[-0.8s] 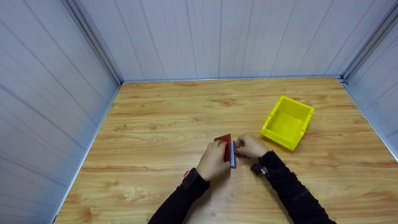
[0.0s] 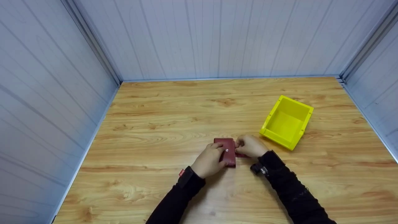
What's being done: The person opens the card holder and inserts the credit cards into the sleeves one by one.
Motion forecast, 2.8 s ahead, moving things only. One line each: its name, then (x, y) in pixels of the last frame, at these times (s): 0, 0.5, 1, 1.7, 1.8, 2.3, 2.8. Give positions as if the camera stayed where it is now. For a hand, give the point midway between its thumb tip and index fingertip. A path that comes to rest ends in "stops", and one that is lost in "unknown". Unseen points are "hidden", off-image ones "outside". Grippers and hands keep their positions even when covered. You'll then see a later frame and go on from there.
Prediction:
right hand: (234, 148) (238, 151) (245, 155) (235, 150) (233, 150) (226, 150) unknown

